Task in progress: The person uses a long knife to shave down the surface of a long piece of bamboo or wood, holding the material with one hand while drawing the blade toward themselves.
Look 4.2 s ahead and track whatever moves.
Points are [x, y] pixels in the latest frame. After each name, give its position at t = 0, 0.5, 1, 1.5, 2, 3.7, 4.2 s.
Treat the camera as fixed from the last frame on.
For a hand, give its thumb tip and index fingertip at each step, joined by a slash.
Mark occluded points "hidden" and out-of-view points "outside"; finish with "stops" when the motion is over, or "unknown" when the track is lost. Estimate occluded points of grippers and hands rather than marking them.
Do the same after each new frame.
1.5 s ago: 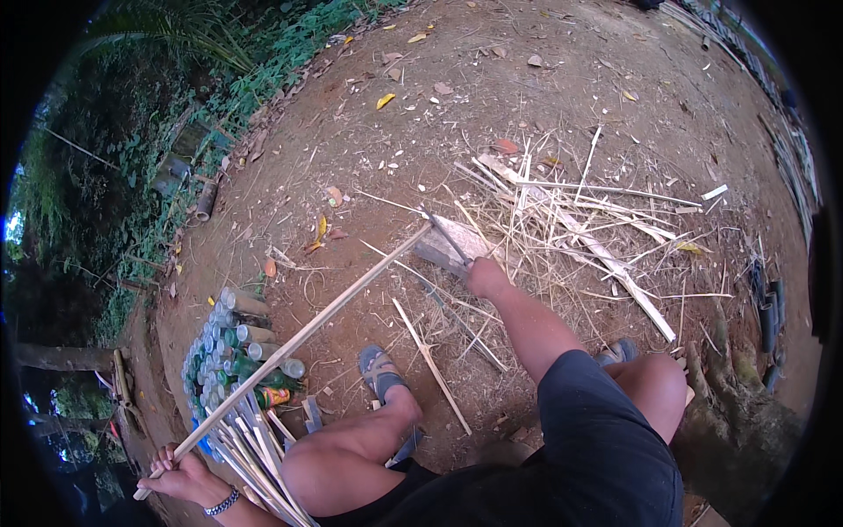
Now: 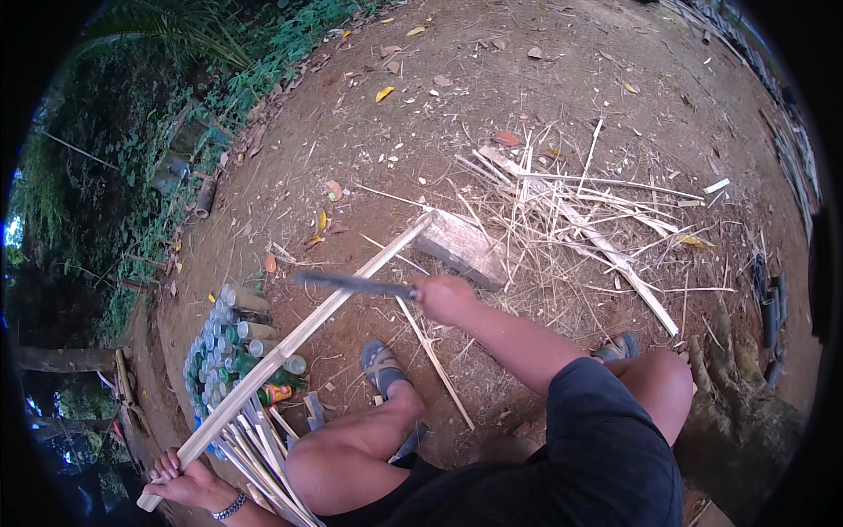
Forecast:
long pale bamboo strip: [282, 353] [285, 350] [285, 354] [293, 360] [297, 359] [306, 363] [298, 368]
long steel knife: [365, 286] [465, 236] [462, 238] [447, 244] [423, 259] [464, 250] [455, 253]
left hand: [144, 487]/[161, 476] [146, 485]/[162, 473] [156, 477]/[171, 466] [171, 484]/[186, 474] [174, 479]/[191, 472] [190, 482]/[194, 461] [185, 485]/[190, 462]
right hand: [425, 296]/[430, 293] [481, 266]/[490, 265] [483, 274]/[489, 272] [469, 272]/[474, 270] [468, 277]/[473, 272] [479, 280]/[483, 274] [485, 278]/[489, 275]

